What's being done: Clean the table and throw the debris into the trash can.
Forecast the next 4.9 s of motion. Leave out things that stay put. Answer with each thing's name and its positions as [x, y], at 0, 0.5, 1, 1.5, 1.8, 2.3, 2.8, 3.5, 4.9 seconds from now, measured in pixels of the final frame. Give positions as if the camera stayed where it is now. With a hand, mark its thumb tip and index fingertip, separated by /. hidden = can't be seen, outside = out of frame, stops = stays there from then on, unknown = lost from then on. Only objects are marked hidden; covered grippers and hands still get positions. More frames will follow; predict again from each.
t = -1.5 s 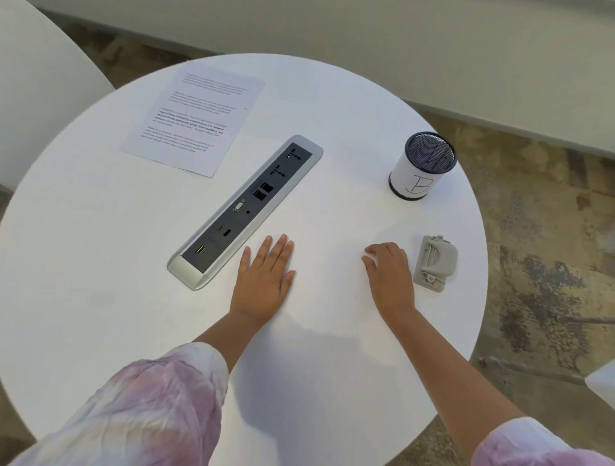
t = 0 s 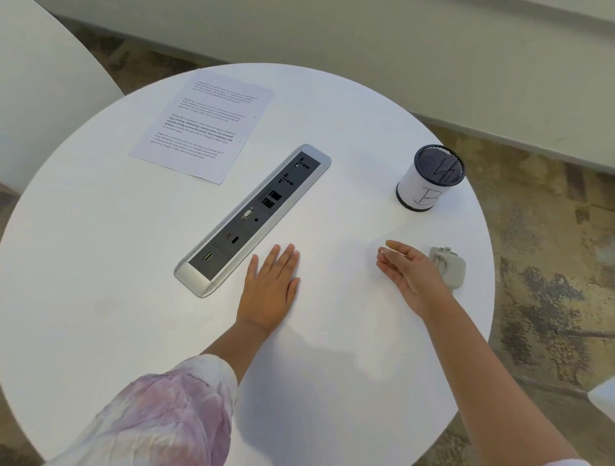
tiny white paper scrap: [381, 253] [379, 243] [420, 181] hidden hidden hidden hidden hidden hidden
right hand: [385, 251]/[386, 245] [397, 245]/[386, 237] [449, 182]/[432, 177] [466, 158]/[463, 152] [458, 158]/[461, 146] [366, 278]/[365, 275] [361, 298]/[378, 298] [361, 290]/[363, 287] [380, 262]/[377, 254]

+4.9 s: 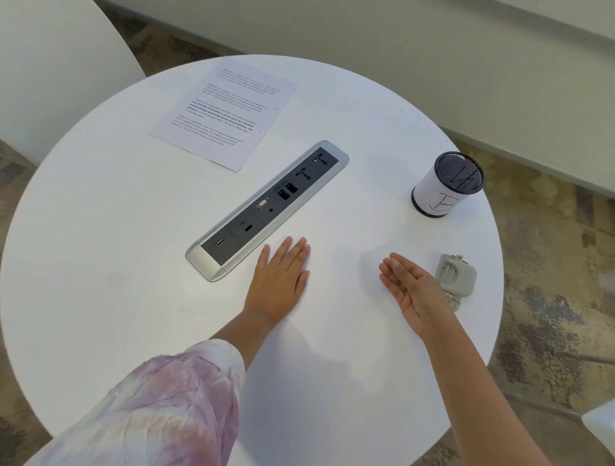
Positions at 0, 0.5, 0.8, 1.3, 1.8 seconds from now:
tiny white paper scrap: hidden [397, 239] [468, 167] hidden hidden
right hand: [392, 263]/[390, 254] [420, 241]/[400, 237] [498, 169]/[473, 166] [464, 157]/[457, 157] [373, 277]/[387, 256]

